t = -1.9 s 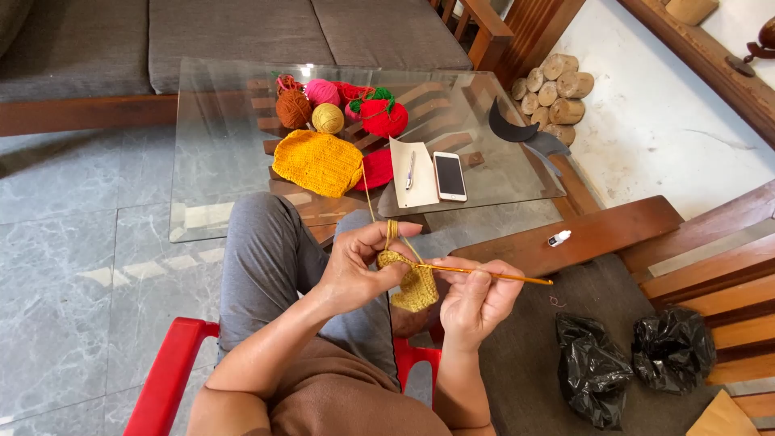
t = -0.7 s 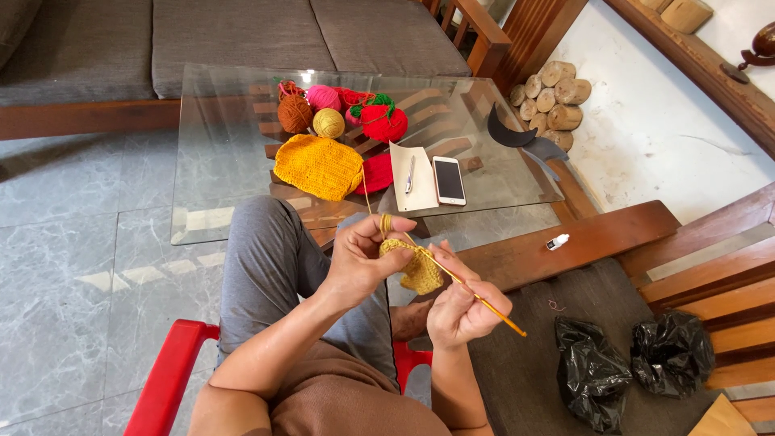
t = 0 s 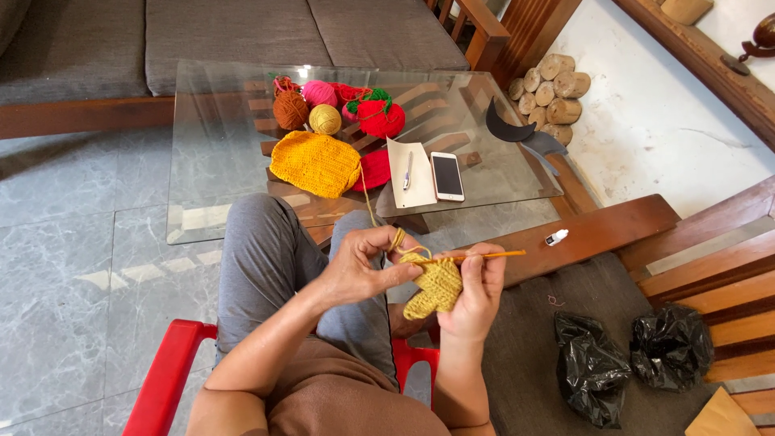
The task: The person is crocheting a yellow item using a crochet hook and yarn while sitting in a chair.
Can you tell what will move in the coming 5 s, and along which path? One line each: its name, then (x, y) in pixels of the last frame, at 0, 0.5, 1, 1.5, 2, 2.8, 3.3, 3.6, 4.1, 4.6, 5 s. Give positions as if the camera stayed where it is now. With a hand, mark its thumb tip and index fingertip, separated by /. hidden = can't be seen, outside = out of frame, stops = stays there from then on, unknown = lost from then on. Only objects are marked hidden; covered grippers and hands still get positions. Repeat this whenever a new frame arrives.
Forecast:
orange-gold crochet hook: (466, 257) (467, 264) (441, 268) (471, 283) (460, 279) (470, 288) (475, 291) (469, 292) (467, 260) (496, 270) (473, 258)
small yellow crochet piece: (434, 286) (436, 298) (411, 261) (413, 268) (415, 271) (390, 263) (402, 274) (382, 273) (423, 272) (458, 305) (436, 286)
left hand: (422, 271)/(420, 251) (381, 244)/(403, 259) (432, 260)/(399, 186) (419, 266)/(406, 194) (430, 274)/(420, 212) (402, 257)/(407, 213) (412, 268)/(419, 221) (397, 265)/(413, 226) (430, 271)/(421, 211) (404, 270)/(378, 271) (401, 285)/(402, 192)
right hand: (479, 255)/(475, 255) (475, 261)/(472, 260) (429, 261)/(438, 264) (468, 281)/(470, 277) (455, 272)/(456, 277) (468, 289)/(468, 285) (473, 294)/(474, 291) (469, 294)/(471, 290) (473, 259)/(471, 260) (511, 264)/(503, 264) (477, 255)/(474, 257)

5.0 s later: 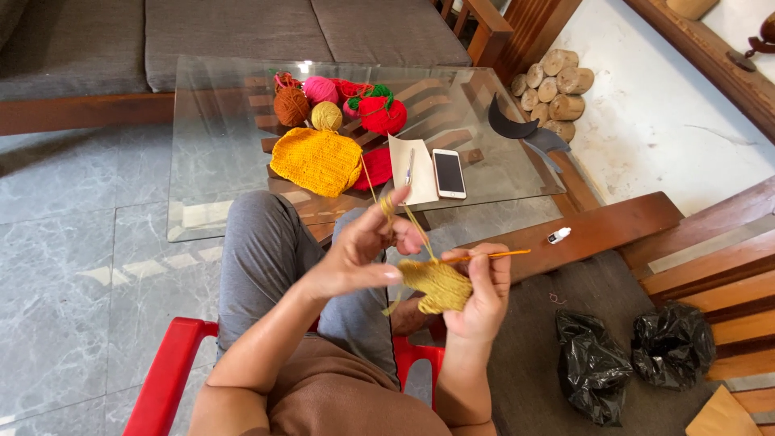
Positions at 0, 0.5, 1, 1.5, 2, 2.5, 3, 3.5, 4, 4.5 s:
orange-gold crochet hook: (475, 257) (440, 270) (480, 261) (486, 267) (484, 275) (459, 290) (437, 269) (469, 287) (478, 260) (503, 297)
small yellow crochet piece: (437, 285) (408, 260) (419, 273) (411, 275) (409, 274) (423, 259) (410, 264) (402, 260) (429, 281) (461, 330)
left hand: (403, 284)/(404, 189) (428, 268)/(387, 180) (421, 271)/(411, 201) (413, 267)/(414, 207) (411, 262)/(416, 214) (416, 244)/(416, 227) (423, 256)/(407, 196) (409, 245)/(403, 208) (435, 276)/(431, 228) (445, 291)/(426, 299)
right hand: (480, 254)/(476, 255) (431, 263)/(441, 274) (490, 263)/(482, 259) (492, 268)/(485, 262) (480, 274)/(478, 269) (451, 281)/(456, 281) (425, 264)/(434, 266) (467, 287)/(470, 282) (481, 260)/(478, 260) (507, 299)/(505, 293)

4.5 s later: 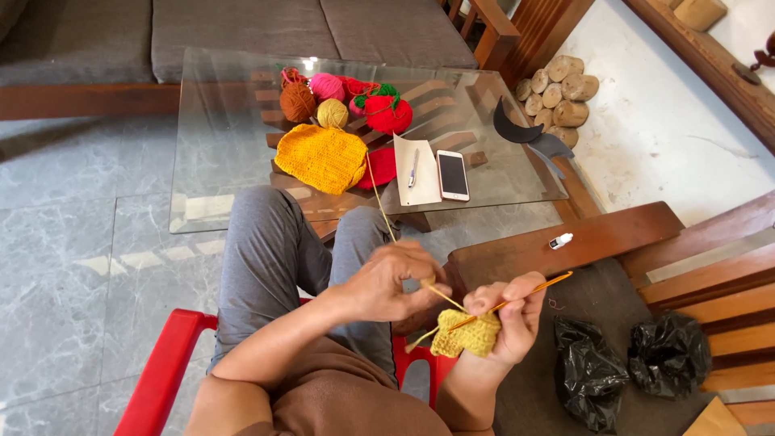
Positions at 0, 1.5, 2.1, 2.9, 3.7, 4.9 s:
orange-gold crochet hook: (509, 302) (456, 284) (489, 288) (454, 274) (481, 290) (462, 264)
small yellow crochet piece: (465, 333) (433, 273) (421, 267) (424, 263) (408, 264) (422, 285)
left hand: (451, 294)/(431, 301) (442, 268)/(432, 214) (428, 259)/(424, 223) (439, 259)/(402, 184) (415, 259)/(414, 190) (446, 270)/(428, 197)
right hand: (512, 304)/(510, 298) (446, 273)/(454, 281) (486, 285)/(487, 282) (443, 266)/(453, 271) (475, 288)/(479, 285) (461, 260)/(459, 262)

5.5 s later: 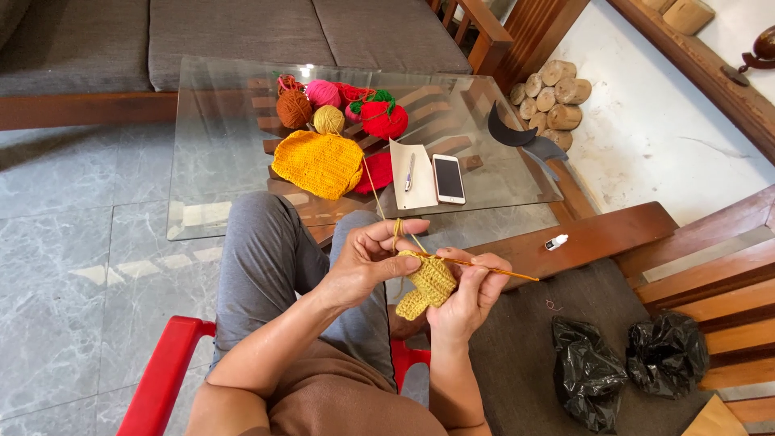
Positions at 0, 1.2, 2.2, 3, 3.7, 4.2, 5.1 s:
orange-gold crochet hook: (476, 265) (462, 296) (488, 286) (481, 259) (479, 280) (489, 264) (478, 293)
small yellow crochet piece: (427, 283) (428, 274) (432, 278) (446, 285) (443, 275) (418, 271) (428, 276)
left hand: (420, 265)/(424, 225) (416, 253)/(423, 240) (421, 256)/(416, 236) (411, 261)/(394, 270) (438, 279)/(434, 227) (419, 259)/(420, 227) (427, 261)/(426, 228)
right hand: (486, 268)/(480, 266) (455, 286)/(461, 282) (484, 281)/(483, 284) (487, 255)/(481, 256) (480, 270)/(469, 262) (498, 266)/(491, 262) (474, 280)/(473, 282)

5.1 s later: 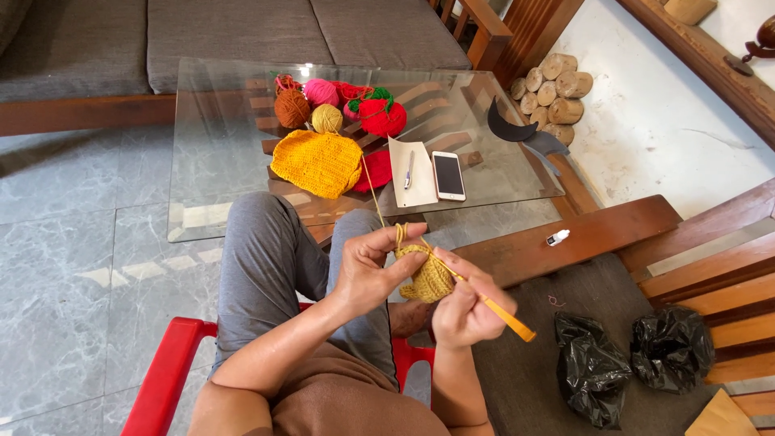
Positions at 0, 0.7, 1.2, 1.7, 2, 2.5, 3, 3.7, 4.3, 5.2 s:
orange-gold crochet hook: (476, 292) (453, 293) (475, 278) (482, 266) (471, 257) (443, 258) (478, 285) (449, 262) (441, 214) (400, 192)
small yellow crochet piece: (426, 275) (403, 261) (410, 270) (443, 305) (431, 291) (423, 262) (417, 270) (407, 275) (402, 252) (373, 198)
left hand: (425, 260)/(423, 227) (409, 247)/(405, 218) (416, 252)/(410, 231) (412, 237)/(403, 227) (394, 247)/(422, 222) (426, 257)/(413, 195) (416, 258)/(411, 202) (420, 260)/(412, 213) (351, 179)/(366, 192) (382, 199)/(400, 124)
right hand: (471, 279)/(471, 281) (445, 285)/(450, 284) (466, 267)/(471, 273) (486, 263)/(485, 263) (473, 254)/(473, 252) (436, 260)/(447, 264) (473, 283)/(474, 280) (443, 252)/(447, 258) (449, 213)/(448, 211) (393, 202)/(397, 204)

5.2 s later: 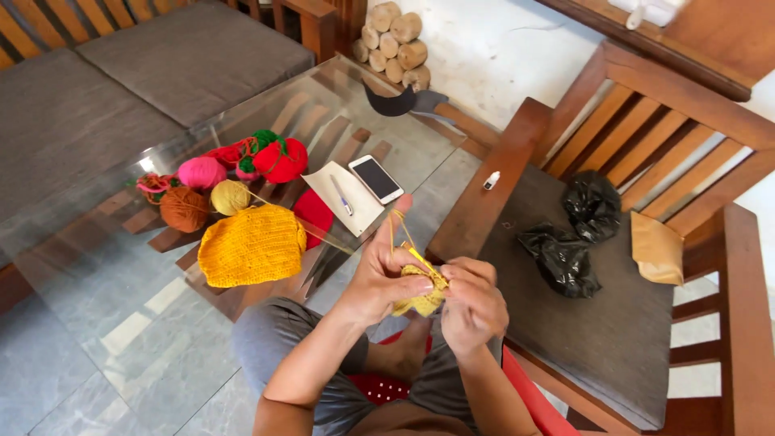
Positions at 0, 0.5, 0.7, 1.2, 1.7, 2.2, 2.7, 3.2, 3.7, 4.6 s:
orange-gold crochet hook: (444, 276) (483, 298) (477, 307) (487, 310) (466, 276) (456, 269) (441, 276) (464, 284) (470, 284) (469, 295)
small yellow crochet piece: (420, 289) (423, 282) (418, 281) (420, 279) (425, 295) (419, 293) (415, 281) (404, 270) (421, 271) (412, 284)
left hand: (434, 290)/(404, 204) (428, 273)/(419, 200) (423, 272)/(433, 214) (431, 266)/(425, 197) (433, 279)/(375, 200) (359, 247)/(397, 221) (424, 273)/(414, 211) (406, 260)/(407, 216) (424, 266)/(413, 207) (410, 263)/(411, 221)
right hand: (443, 288)/(447, 288) (472, 293)/(474, 292) (471, 302)/(467, 299) (480, 308)/(480, 303) (468, 277)/(468, 276) (459, 264)/(454, 266) (428, 271)/(433, 271) (456, 280)/(458, 279) (462, 282)/(468, 282) (462, 294)/(467, 293)

